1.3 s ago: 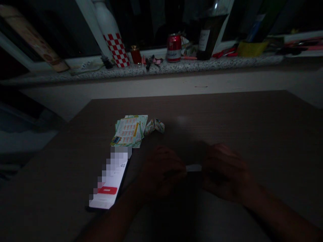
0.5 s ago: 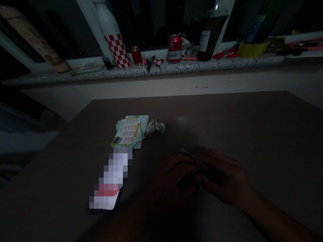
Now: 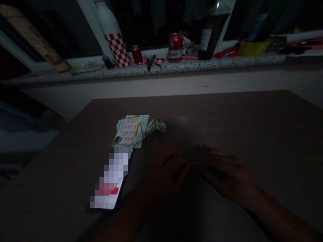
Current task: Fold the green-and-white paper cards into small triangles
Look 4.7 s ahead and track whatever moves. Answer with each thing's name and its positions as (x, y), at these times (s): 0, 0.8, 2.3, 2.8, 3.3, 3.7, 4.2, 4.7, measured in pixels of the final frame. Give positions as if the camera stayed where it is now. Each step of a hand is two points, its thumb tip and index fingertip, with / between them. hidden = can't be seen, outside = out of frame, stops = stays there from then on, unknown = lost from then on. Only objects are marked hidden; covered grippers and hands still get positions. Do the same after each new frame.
green-and-white folded paper card: (195, 163) (192, 166) (194, 169) (196, 171) (197, 172) (191, 168) (195, 167) (189, 169)
left hand: (186, 165)/(187, 161) (192, 173)/(192, 174) (192, 175)/(195, 178) (194, 179)/(196, 181) (195, 180)/(196, 185) (185, 174)/(188, 178) (189, 177)/(192, 180) (188, 184)/(188, 173)
right hand: (201, 167)/(195, 163) (199, 177)/(195, 175) (203, 178)/(198, 177) (203, 178)/(201, 181) (202, 178)/(204, 181) (213, 165)/(214, 167) (205, 174)/(202, 169) (202, 184)/(194, 181)

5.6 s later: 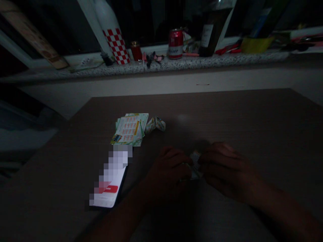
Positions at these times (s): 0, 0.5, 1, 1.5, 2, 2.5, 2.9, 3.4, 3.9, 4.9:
left hand: (188, 178)/(191, 179) (187, 185)/(195, 182) (182, 184)/(192, 182) (183, 178)/(186, 179) (184, 169)/(182, 170) (185, 166)/(184, 167) (185, 164)/(184, 165) (185, 163)/(183, 165) (186, 163)/(183, 164) (190, 175)/(185, 164)
right hand: (204, 173)/(199, 173) (203, 181)/(198, 177) (199, 178)/(189, 171) (198, 177)/(191, 173) (199, 177)/(191, 169) (199, 177)/(194, 170) (196, 174)/(194, 169) (198, 173)/(193, 168) (198, 175)/(189, 166) (198, 177)/(189, 171)

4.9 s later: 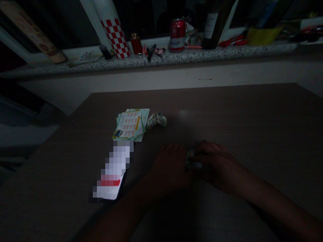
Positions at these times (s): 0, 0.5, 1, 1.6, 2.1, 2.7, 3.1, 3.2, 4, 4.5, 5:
green-and-white folded paper card: (192, 161) (190, 161) (191, 162) (195, 157) (197, 159) (194, 154) (197, 157) (196, 156) (201, 158) (201, 152) (198, 153)
left hand: (192, 169)/(187, 158) (180, 161)/(180, 158) (180, 165)/(182, 162) (190, 163)/(190, 164) (198, 167)/(193, 169) (175, 150)/(175, 153) (187, 158)/(187, 156) (186, 157)/(186, 157) (197, 169)/(193, 173) (189, 165)/(187, 170) (195, 167)/(192, 170)
right hand: (199, 171)/(190, 165) (199, 171)/(189, 162) (199, 173)/(190, 165) (203, 167)/(199, 167) (203, 169)/(201, 174) (212, 167)/(211, 169) (210, 166)/(209, 168) (210, 164)/(208, 167) (208, 162)/(211, 165) (215, 157)/(215, 154) (203, 169)/(203, 168)

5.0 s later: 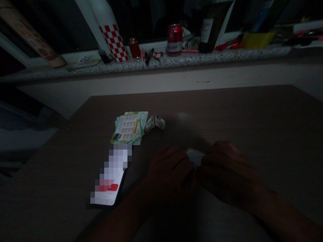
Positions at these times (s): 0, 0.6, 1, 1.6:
green-and-white folded paper card: (195, 157) (190, 155) (190, 163) (188, 169)
left hand: (193, 171)/(190, 175) (170, 155)/(169, 157) (191, 160)/(191, 159) (190, 164)/(188, 153)
right hand: (201, 174)/(201, 173) (210, 163)/(210, 165) (200, 159)/(201, 162) (198, 166)/(195, 165)

